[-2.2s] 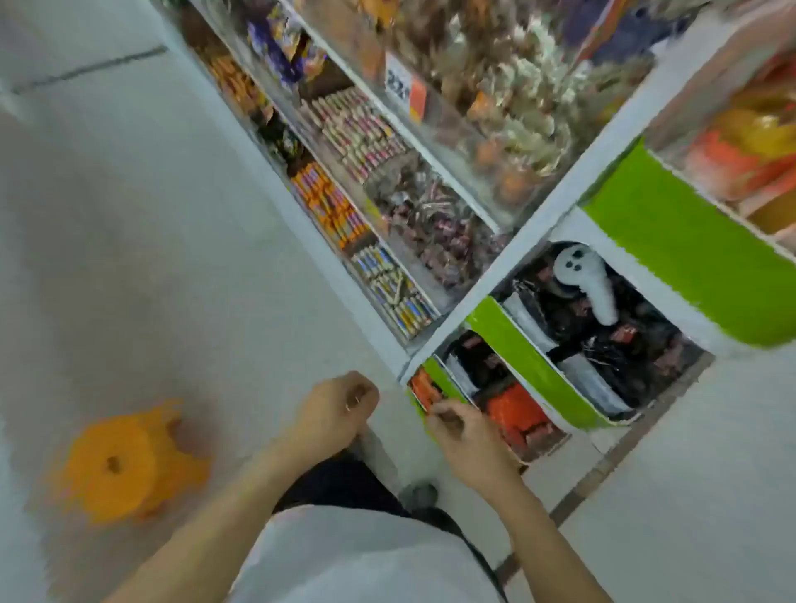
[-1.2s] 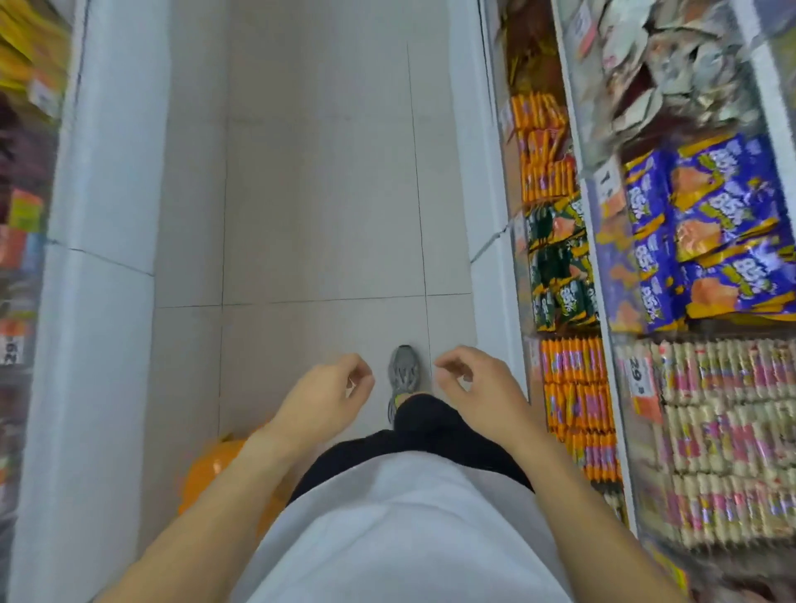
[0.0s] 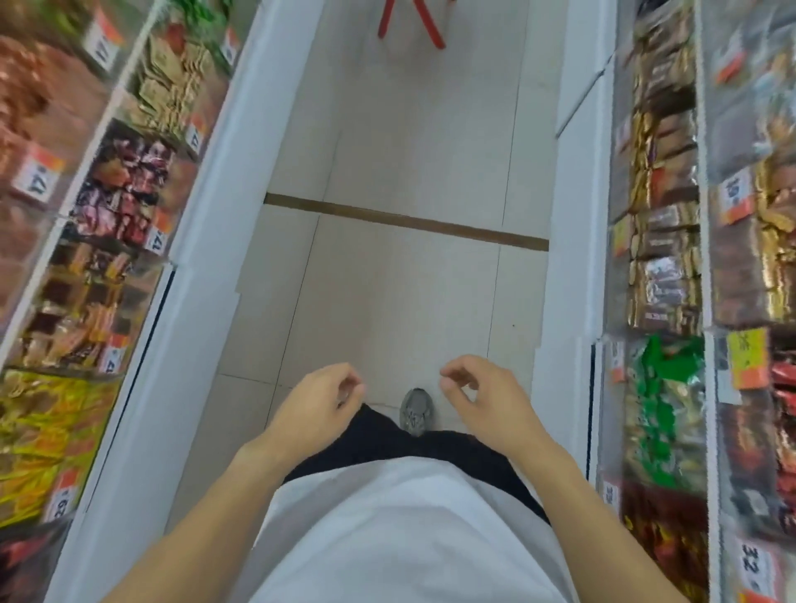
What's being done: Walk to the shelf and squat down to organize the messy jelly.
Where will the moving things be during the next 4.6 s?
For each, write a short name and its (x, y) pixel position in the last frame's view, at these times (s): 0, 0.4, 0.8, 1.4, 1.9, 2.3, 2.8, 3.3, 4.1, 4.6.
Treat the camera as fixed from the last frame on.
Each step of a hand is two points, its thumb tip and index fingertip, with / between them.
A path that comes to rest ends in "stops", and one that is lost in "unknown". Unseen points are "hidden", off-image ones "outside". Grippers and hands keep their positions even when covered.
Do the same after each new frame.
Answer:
left hand: (364, 387)/(362, 389) (347, 129)/(347, 134) outside outside outside outside outside outside outside outside
right hand: (444, 381)/(440, 377) (415, 102)/(413, 106) outside outside outside outside outside outside outside outside

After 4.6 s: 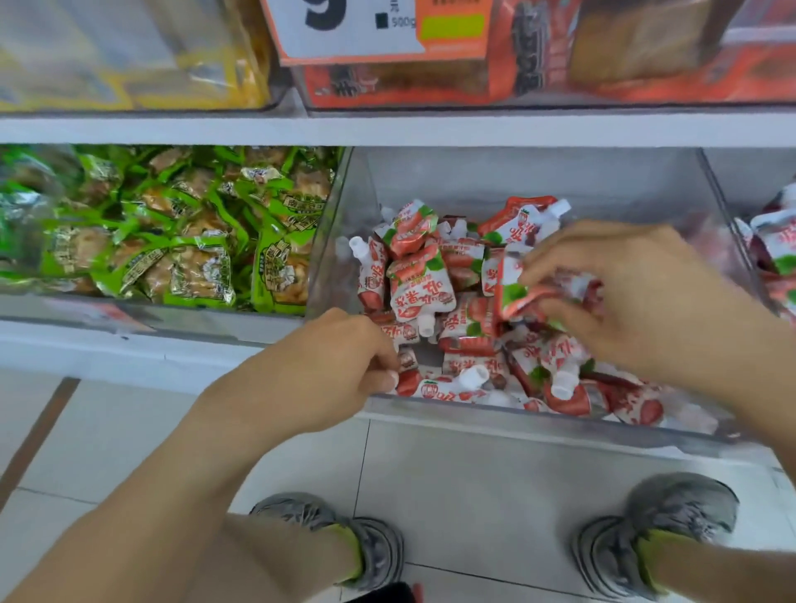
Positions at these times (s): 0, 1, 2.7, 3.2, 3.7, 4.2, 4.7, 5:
red and white jelly pouch: (445, 388) (416, 383) hidden (370, 383) stops
red and white jelly pouch: hidden hidden (339, 362) (339, 362) (362, 360) (369, 357) stops
left hand: (402, 371)/(408, 365) (376, 356)/(393, 339) (375, 405)/(330, 315) (369, 405)/(329, 310) (377, 404)/(334, 316) (364, 406)/(330, 316) (367, 412)/(338, 315) (361, 414)/(336, 323)
right hand: (529, 315)/(517, 295) (435, 392)/(437, 370) unknown

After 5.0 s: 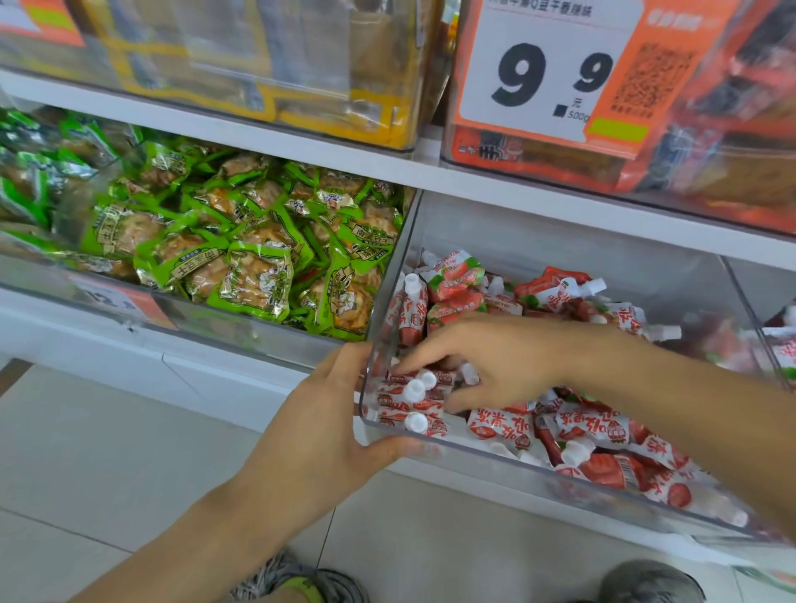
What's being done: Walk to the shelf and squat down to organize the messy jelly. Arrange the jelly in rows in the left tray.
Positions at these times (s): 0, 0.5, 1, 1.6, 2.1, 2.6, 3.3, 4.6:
red and white jelly pouch: hidden hidden hidden (461, 344) (461, 344) (461, 344) (449, 336) (421, 343)
red and white jelly pouch: (456, 308) (456, 308) (463, 332) (538, 296) (381, 283) (369, 305) (410, 300) (398, 281)
red and white jelly pouch: (412, 310) (412, 310) (412, 310) (420, 302) (428, 295) (502, 311) (575, 311) hidden
left hand: (441, 458)/(408, 359) (438, 454)/(409, 361) (435, 427)/(403, 348) (447, 298)/(444, 270) (343, 256)/(351, 287) (354, 271)/(354, 293) (388, 266)/(378, 282) (378, 266)/(373, 282)
right hand: (436, 407)/(389, 363) (424, 374)/(423, 367) (448, 367)/(440, 305) (537, 287)/(504, 294) (398, 334)/(421, 282) (503, 332)/(495, 305) (454, 383)/(464, 370) (448, 363)/(409, 333)

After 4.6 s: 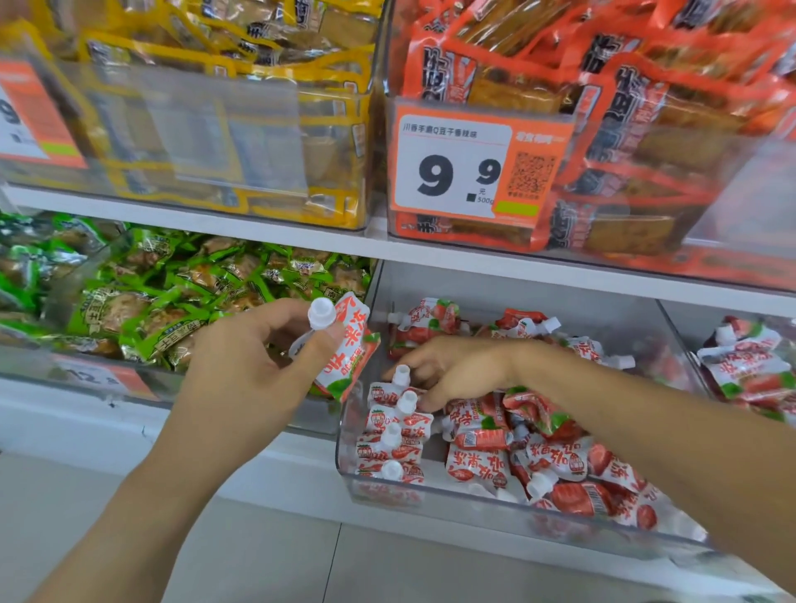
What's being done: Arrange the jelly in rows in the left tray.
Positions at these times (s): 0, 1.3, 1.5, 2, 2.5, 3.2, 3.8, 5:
red and white jelly pouch: (341, 346) (392, 325) (413, 342) (405, 339) (403, 362) stops
red and white jelly pouch: (432, 317) (432, 317) (432, 317) (432, 317) (432, 317) (424, 324) (472, 326) (421, 327)
left hand: (340, 327)/(337, 341) (387, 312)/(380, 286) (407, 340)/(393, 300) (377, 376)/(358, 331) (378, 371)/(360, 334) (385, 383)/(363, 343) (441, 380)/(429, 361) (374, 403)/(372, 368)
right hand: (421, 408)/(383, 383) (402, 375)/(405, 287) (407, 368)/(404, 332) (376, 354)/(415, 349) (408, 366)/(409, 347) (425, 358)/(395, 334) (484, 349)/(479, 313) (434, 306)/(422, 296)

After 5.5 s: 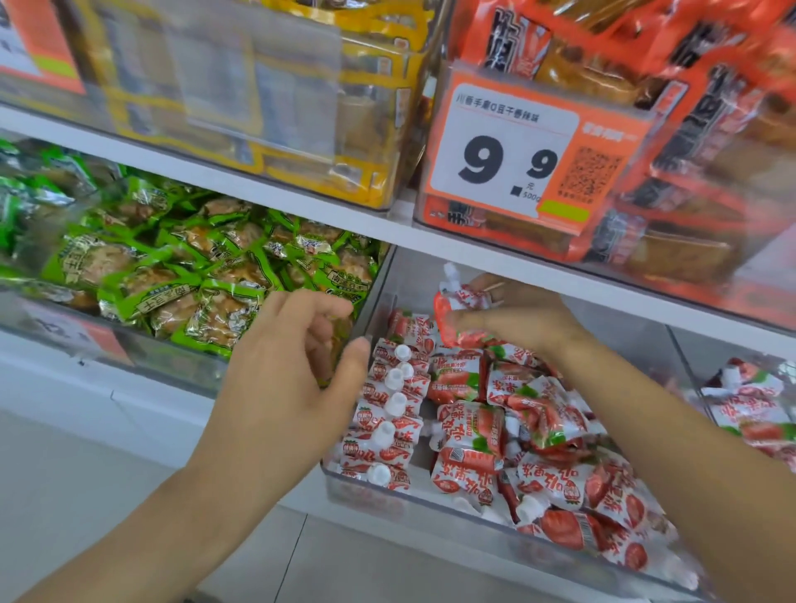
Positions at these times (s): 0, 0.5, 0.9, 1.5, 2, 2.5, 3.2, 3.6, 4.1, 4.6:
red and white jelly pouch: (461, 313) (373, 392) (361, 399) (361, 404) (365, 404) (398, 378) (465, 340) (461, 294) (413, 322) (409, 336)
red and white jelly pouch: (414, 331) (414, 331) (414, 331) (414, 325) (407, 342) (408, 345) (405, 350) stops
left hand: (369, 340)/(354, 307) (346, 321)/(339, 319) (403, 430)/(359, 378) (374, 420)/(336, 407) (356, 421)/(342, 416) (388, 356)/(388, 362) (437, 313)/(441, 289) (388, 355)/(375, 307) (369, 384)/(372, 354) (386, 379)/(368, 355)
right hand: (443, 321)/(467, 309) (416, 349)/(410, 320) (432, 308)/(428, 299) (432, 335)/(423, 317) (415, 321)/(406, 305) (405, 295)/(398, 314) (422, 394)/(394, 347) (437, 295)/(428, 285) (411, 324)/(412, 316) (458, 324)/(449, 301)

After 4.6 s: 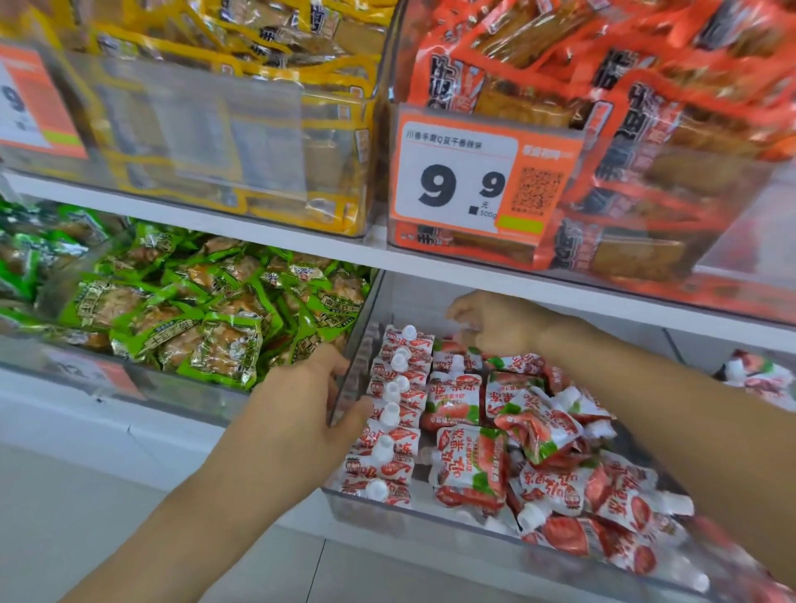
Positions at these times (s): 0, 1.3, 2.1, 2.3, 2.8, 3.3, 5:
red and white jelly pouch: (453, 399) (410, 321) (406, 331) (408, 329) (418, 327) stops
red and white jelly pouch: (470, 463) (470, 463) (470, 463) (470, 463) (470, 463) (488, 464) (420, 384)
red and white jelly pouch: (539, 426) (539, 426) (539, 426) (539, 426) (539, 426) (529, 435) (477, 433)
left hand: (376, 395)/(358, 373) (372, 418)/(366, 365) (387, 406)/(364, 374) (390, 402)/(359, 380) (465, 417)/(458, 377) (511, 516)/(512, 434) (426, 357)/(434, 335)
right hand: (452, 337)/(443, 315) (425, 316)/(422, 311) (418, 334)/(417, 303) (415, 336)/(413, 307) (546, 507)/(527, 460) (546, 523)/(540, 510) (499, 429)/(504, 421)

